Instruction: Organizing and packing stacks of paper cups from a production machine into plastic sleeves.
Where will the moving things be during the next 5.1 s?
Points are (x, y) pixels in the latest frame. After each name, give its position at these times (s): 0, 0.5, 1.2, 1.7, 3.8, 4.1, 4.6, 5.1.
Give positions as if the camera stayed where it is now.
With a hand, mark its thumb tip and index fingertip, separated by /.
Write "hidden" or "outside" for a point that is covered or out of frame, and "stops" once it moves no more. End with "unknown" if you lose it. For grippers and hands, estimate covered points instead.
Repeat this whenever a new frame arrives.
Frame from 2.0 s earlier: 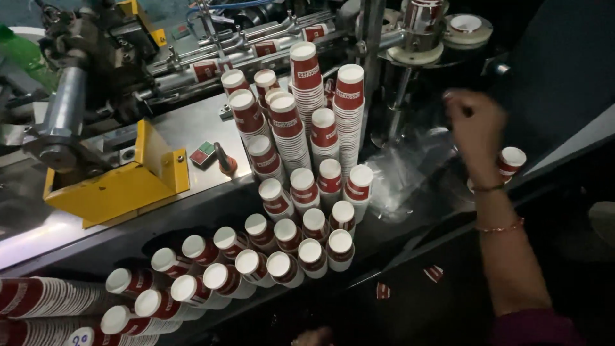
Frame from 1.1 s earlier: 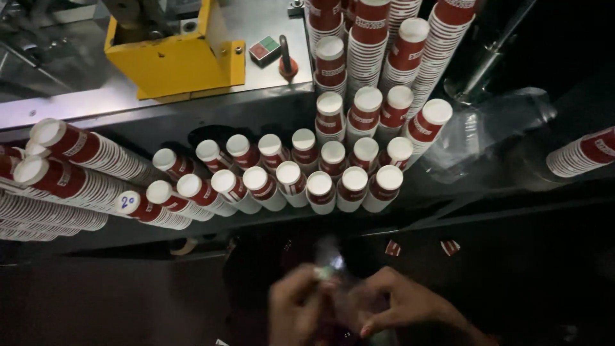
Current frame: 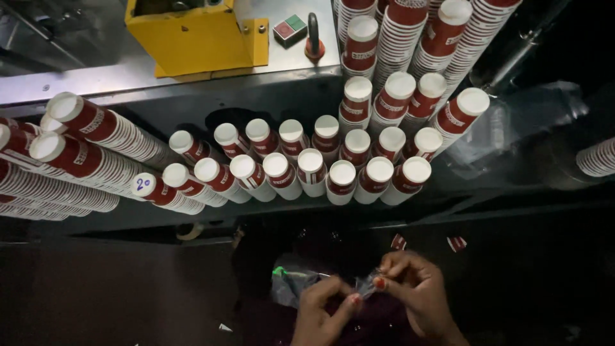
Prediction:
clear plastic sleeve: (322, 286) (371, 295) (308, 307) (398, 245) hidden hidden hidden hidden
clear plastic sleeve: hidden hidden hidden hidden (552, 92) (400, 238) (380, 262) (370, 300)
left hand: (358, 296)/(350, 301) (367, 301)/(367, 288) (373, 287)/(374, 282) (384, 212)/(381, 212) unknown
right hand: (379, 281)/(386, 274) (383, 299)/(373, 275) (386, 290)/(387, 286) (410, 198)/(414, 190) outside (412, 263)/(408, 256) (448, 236)/(447, 216) (447, 271)/(462, 240)

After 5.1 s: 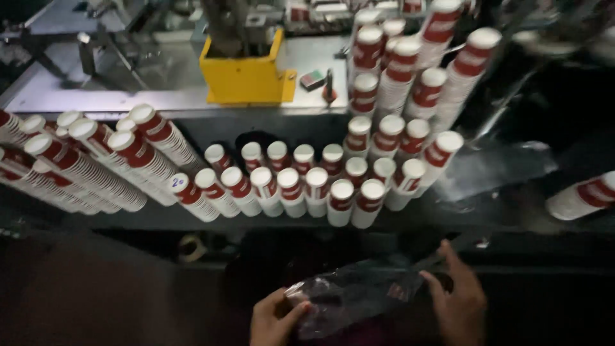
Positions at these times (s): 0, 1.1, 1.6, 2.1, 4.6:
clear plastic sleeve: (356, 293) (289, 330) (329, 294) (360, 267) hidden
left hand: (308, 302)/(306, 299) (350, 318)/(346, 321) unknown
right hand: (425, 273)/(440, 247) (364, 318)/(362, 323) (380, 292)/(368, 300) (380, 243)/(381, 246) (539, 137)/(538, 134)

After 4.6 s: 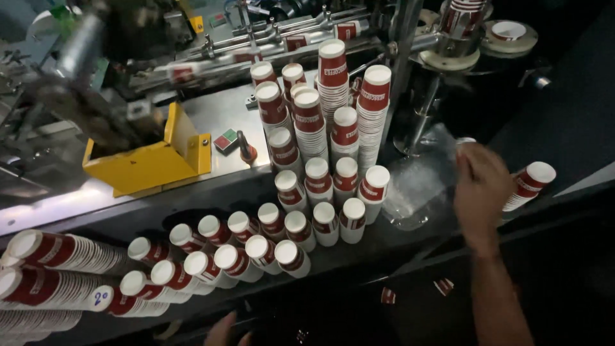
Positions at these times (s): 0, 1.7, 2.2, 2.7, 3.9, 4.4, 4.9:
short stack of red and white paper cups: (292, 259) (292, 259) (292, 259) (292, 259) (315, 341) hidden hidden
clear plastic sleeve: (430, 168) hidden (317, 344) (334, 334) (312, 337) hidden hidden
clear plastic sleeve: hidden hidden hidden hidden hidden (423, 185) (427, 171)

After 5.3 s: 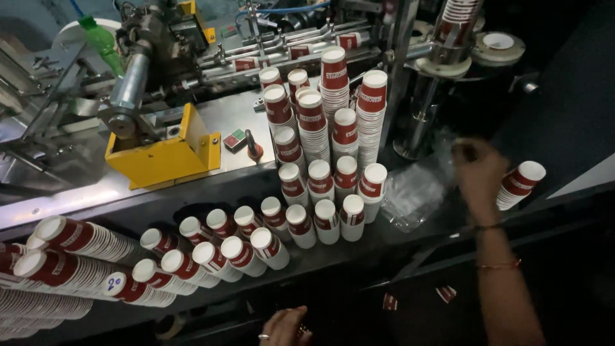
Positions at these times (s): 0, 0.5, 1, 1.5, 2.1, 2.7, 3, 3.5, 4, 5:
short stack of red and white paper cups: (353, 217) (353, 217) (353, 217) (353, 217) (354, 249) (327, 327) (331, 325) hidden hidden hidden
clear plastic sleeve: (428, 173) (449, 142) (319, 300) outside (357, 273) (326, 332) (327, 327) hidden hidden hidden
clear plastic sleeve: hidden hidden hidden hidden hidden hidden hidden (428, 185) (423, 176) (315, 314)
left hand: (307, 330)/(301, 307) (312, 317)/(307, 299) (342, 335)/(338, 331) outside (333, 247)/(334, 244) (327, 297)/(325, 290) (330, 326)/(326, 315) unknown
right hand: (455, 146)/(458, 140) (479, 111)/(479, 105) (356, 319)/(352, 302) outside (350, 229)/(350, 223) outside/(333, 339) (336, 327)/(328, 289) (413, 185)/(415, 179) (452, 150)/(452, 146) (358, 324)/(354, 317)

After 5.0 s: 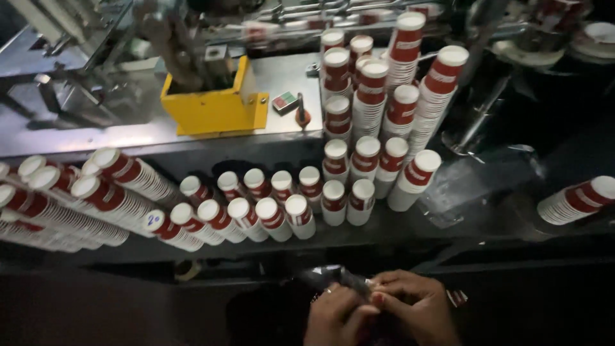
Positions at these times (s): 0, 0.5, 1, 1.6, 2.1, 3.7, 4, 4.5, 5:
short stack of red and white paper cups: (360, 202) (360, 202) (360, 202) (367, 223) (376, 224) (338, 274) (359, 285) hidden hidden
clear plastic sleeve: (338, 282) (264, 331) (370, 298) (336, 248) (339, 236) (338, 271) (357, 288) hidden hidden
clear plastic sleeve: hidden hidden hidden hidden hidden hidden hidden (482, 179) (496, 164)
left hand: (374, 305)/(363, 299) (342, 314)/(338, 300) unknown
right hand: (378, 300)/(375, 293) (357, 306)/(349, 288) (374, 269)/(375, 272) (370, 200)/(370, 196) (385, 200)/(384, 198) (349, 303)/(353, 295) (358, 294)/(354, 250) (445, 185)/(447, 180) (533, 138)/(533, 128)

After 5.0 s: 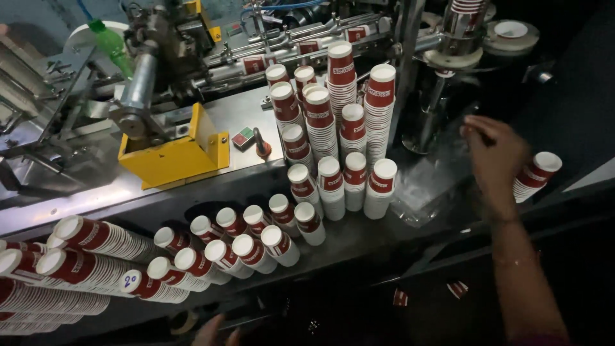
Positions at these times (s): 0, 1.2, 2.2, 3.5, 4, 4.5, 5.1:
short stack of red and white paper cups: (280, 245) (280, 245) (280, 245) (314, 338) hidden hidden hidden
clear plastic sleeve: (442, 163) outside (328, 337) (315, 343) hidden hidden hidden
clear plastic sleeve: hidden hidden hidden hidden (444, 180) (431, 182) outside
right hand: (466, 134)/(464, 125) (341, 337)/(333, 323) (318, 318)/(325, 319) outside/(298, 305) (399, 234)/(398, 233) (454, 174)/(453, 172) (334, 327)/(341, 256)

